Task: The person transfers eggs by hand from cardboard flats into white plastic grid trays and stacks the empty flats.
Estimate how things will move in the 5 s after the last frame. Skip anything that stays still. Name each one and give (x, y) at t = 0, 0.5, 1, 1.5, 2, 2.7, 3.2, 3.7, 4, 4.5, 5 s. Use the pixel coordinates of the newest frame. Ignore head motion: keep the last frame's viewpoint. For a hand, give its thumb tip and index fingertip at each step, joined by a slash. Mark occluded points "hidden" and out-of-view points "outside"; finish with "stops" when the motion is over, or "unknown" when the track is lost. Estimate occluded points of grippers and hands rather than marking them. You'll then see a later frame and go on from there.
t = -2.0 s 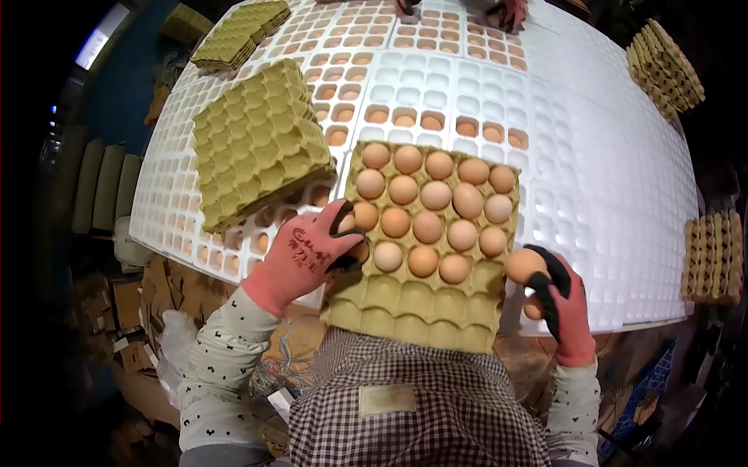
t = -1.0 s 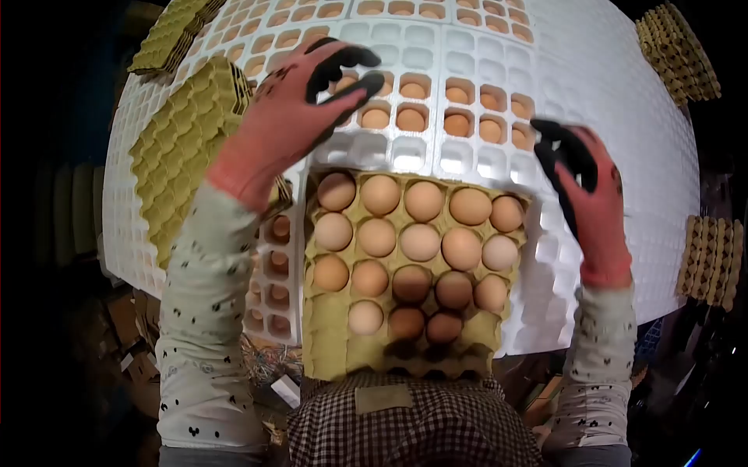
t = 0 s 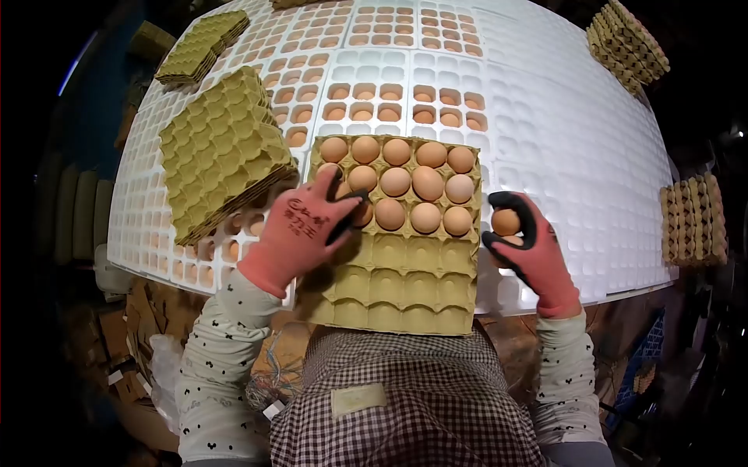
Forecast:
handful of brown eggs: (339, 187) (352, 111) (362, 76) stops
handful of brown eggs: (507, 228) (479, 140) (449, 79) stops
handful of brown eggs: hidden hidden hidden (335, 168) (359, 175) (383, 61) (365, 60) (369, 55) stops
handful of brown eggs: hidden hidden hidden (422, 213) (414, 210) (460, 95) (450, 65) stops
handful of brown eggs: hidden hidden hidden hidden hidden hidden hidden hidden (307, 117) (385, 135) (374, 134)
handful of brown eggs: hidden hidden hidden hidden hidden hidden hidden (425, 174) (497, 176) (441, 150) (440, 129)
left hand: (340, 236)/(358, 196) (353, 88)/(362, 91) (360, 65)/(356, 55) (325, 192)/(333, 162) (352, 194)/(365, 161) (378, 73)/(377, 61) (358, 54)/(354, 44) (360, 115)/(376, 84) (313, 124)/(312, 97) (376, 162)/(391, 126) (377, 141)/(376, 121)
right hand: (489, 240)/(494, 201) (482, 136)/(475, 121) (455, 75)/(462, 61) (431, 245)/(426, 196) (404, 231)/(415, 182) (467, 102)/(467, 81) (458, 64)/(463, 54) (435, 200)/(435, 149) (502, 181)/(505, 145) (436, 175)/(444, 136) (441, 128)/(441, 109)

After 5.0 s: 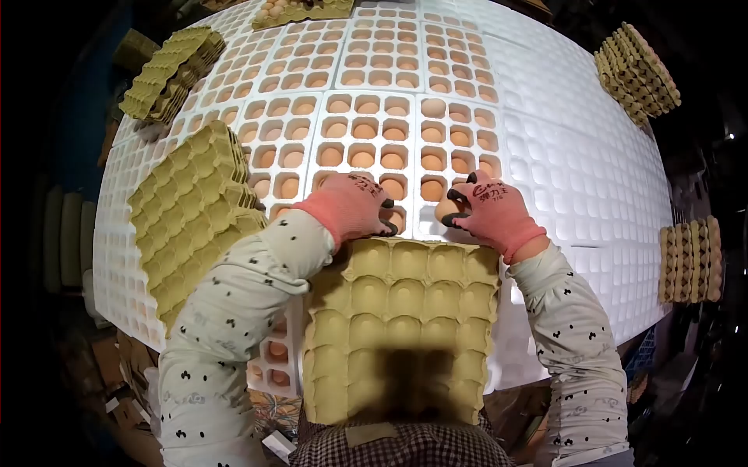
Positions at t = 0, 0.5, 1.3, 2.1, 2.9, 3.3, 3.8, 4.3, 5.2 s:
cardboard egg flat: (403, 329) (403, 329) (403, 329) (182, 243) (166, 221) stops
cardboard egg flat: hidden hidden hidden (393, 441) (426, 373) (604, 320) (594, 302) stops
handful of brown eggs: (376, 219) (356, 219) stops
handful of brown eggs: hidden hidden hidden hidden hidden hidden (573, 352) (592, 341) (371, 264)
handful of brown eggs: hidden hidden hidden hidden hidden hidden (623, 334) (638, 344) (487, 307)
left hand: (381, 235)/(378, 202) (302, 200)/(311, 172) (318, 217)/(321, 191) (126, 373)/(117, 345) (328, 365)/(326, 341) (580, 348)/(564, 318) (587, 366)/(585, 341) (593, 365)/(609, 344) (386, 292)/(377, 259)
right hand: (457, 218)/(457, 190) (492, 181)/(487, 159) (555, 303)/(549, 279) (450, 457)/(466, 409) (487, 380)/(499, 337) (634, 336)/(639, 314) (632, 342)/(637, 328) (635, 351)/(631, 335) (497, 329)/(501, 292)

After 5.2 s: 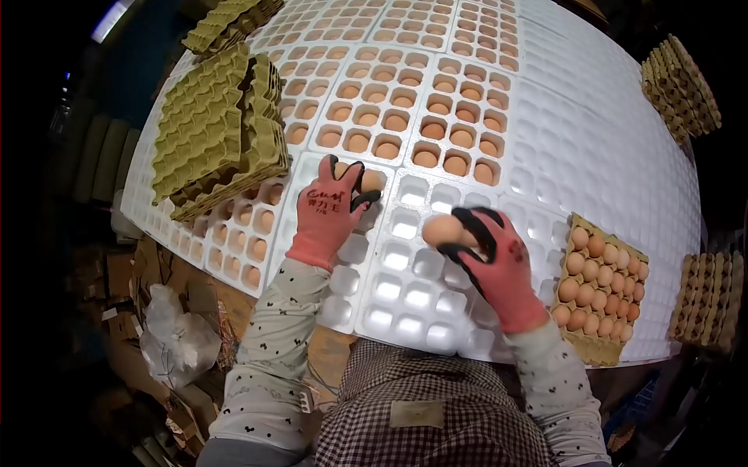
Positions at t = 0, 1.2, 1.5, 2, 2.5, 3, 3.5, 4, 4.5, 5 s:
handful of brown eggs: (356, 177) (341, 177) stops
handful of brown eggs: (451, 232) (443, 200) stops
handful of brown eggs: hidden (572, 309) (589, 325) (610, 333) (357, 214) (331, 208) stops
handful of brown eggs: hidden (634, 359) (630, 334) (625, 337) (438, 248) (438, 234) stops
handful of brown eggs: hidden hidden hidden hidden hidden hidden (565, 276) (596, 300) (610, 317) (335, 239)
handful of brown eggs: hidden hidden hidden hidden hidden hidden (600, 304) (638, 315) (638, 333) (418, 273)
left hand: (361, 202)/(358, 167) (584, 334)/(591, 307) (588, 343)/(604, 326) (617, 341)/(615, 326) (366, 238)/(355, 203) (311, 196)/(309, 175) (560, 316)/(587, 282) (600, 317)/(616, 300) (627, 322)/(625, 312) (349, 265)/(338, 231)
right hand: (455, 256)/(463, 213) (637, 360)/(641, 340) (627, 346)/(641, 327) (624, 349)/(635, 332) (431, 276)/(446, 237) (450, 244)/(464, 213) (600, 318)/(617, 295) (633, 326)/(647, 306) (648, 329)/(645, 316) (416, 294)/(423, 258)

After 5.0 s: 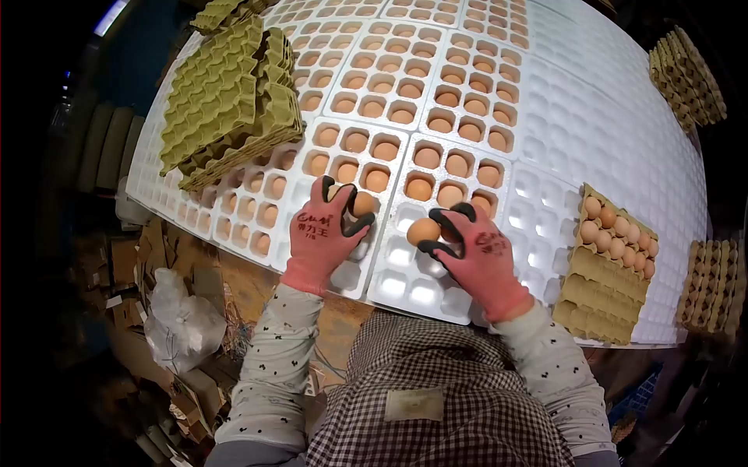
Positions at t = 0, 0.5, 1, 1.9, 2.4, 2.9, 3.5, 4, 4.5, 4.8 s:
handful of brown eggs: hidden hidden (591, 233) (638, 267) (351, 243) (322, 232) (329, 234) stops
handful of brown eggs: hidden hidden (646, 265) (643, 269) (430, 280) (433, 259) stops
handful of brown eggs: hidden hidden hidden hidden hidden hidden (610, 205) (636, 211) (571, 293) (330, 274)
handful of brown eggs: hidden hidden hidden hidden hidden hidden (661, 253) (650, 247) (625, 272) (420, 304)
left hand: (364, 225)/(354, 190) (330, 189)/(327, 161) (587, 252)/(603, 224) (648, 268)/(646, 256) (366, 257)/(351, 229) (309, 219)/(295, 191) (616, 215)/(621, 195) (636, 237)/(647, 219) (570, 322)/(584, 270) (346, 303)/(329, 266)
right hand: (434, 252)/(442, 215) (477, 245)/(488, 215) (649, 277)/(660, 257) (641, 280)/(654, 261) (438, 302)/(439, 263) (458, 279)/(466, 245) (665, 269)/(670, 247) (649, 260)/(661, 237) (625, 287)/(638, 260) (425, 331)/(423, 296)

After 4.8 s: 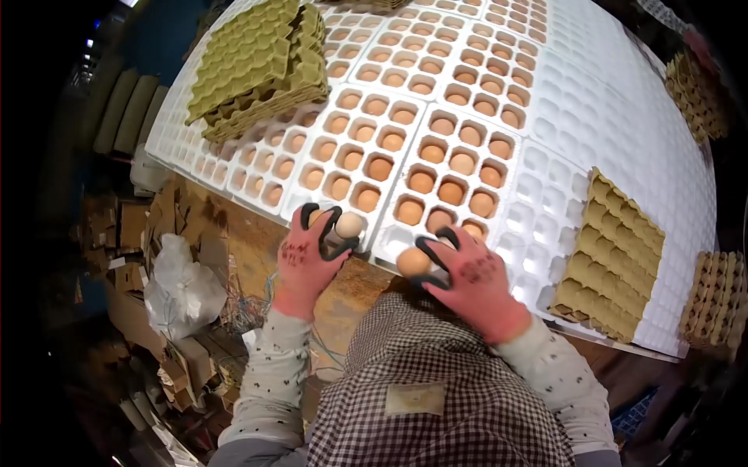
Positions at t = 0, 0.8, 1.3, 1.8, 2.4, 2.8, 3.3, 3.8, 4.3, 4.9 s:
cardboard egg flat: (610, 259) (620, 245) (584, 234) (227, 9) (245, 48) (260, 47) (258, 67) (270, 92) stops
left hand: (349, 252)/(337, 211) (409, 233)/(417, 189) (525, 257)/(516, 203) (207, 74)/(195, 64) (252, 103)/(243, 69) (269, 104)/(257, 65) (246, 155)/(247, 100) (496, 273)/(547, 230) (684, 309)/(711, 294) (737, 312)/(735, 292)
right hand: (425, 284)/(426, 245) (560, 278)/(589, 269) (616, 305)/(614, 300) (608, 277)/(630, 237) (609, 290)/(619, 259) (605, 298)/(617, 272) (599, 328)/(613, 308) (627, 410)/(652, 394) unknown

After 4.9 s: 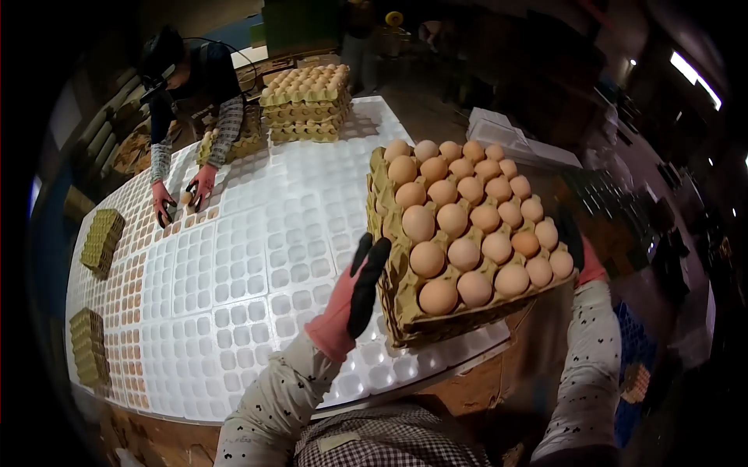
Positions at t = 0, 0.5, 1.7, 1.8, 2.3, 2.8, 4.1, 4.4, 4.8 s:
cardboard egg flat: (470, 228) (424, 224) (263, 354) stops
handful of brown eggs: hidden hidden (237, 413) (235, 417) (220, 418) (146, 335) (155, 335) stops
handful of brown eggs: hidden hidden (293, 413) (294, 412) (311, 384) (165, 350) (193, 328) stops
handful of brown eggs: hidden hidden hidden hidden hidden hidden (190, 380) (213, 384) (202, 364)
handful of brown eggs: hidden hidden hidden hidden hidden hidden (287, 413) (297, 396) (300, 369)
left hand: (376, 256)/(374, 234) (281, 283)/(313, 243) (239, 431)/(228, 404) (240, 434)/(227, 408) (214, 419)/(227, 408) (149, 342)/(142, 331) (195, 393)/(197, 370) (214, 399)/(210, 373) (215, 388)/(202, 359)
right hand: (570, 211)/(557, 205) (520, 247)/(521, 232) (287, 435)/(282, 410) (288, 427)/(284, 406) (310, 411)/(293, 383) (159, 361)/(153, 337) (275, 415)/(278, 389) (293, 408)/(295, 377) (305, 382)/(294, 355)

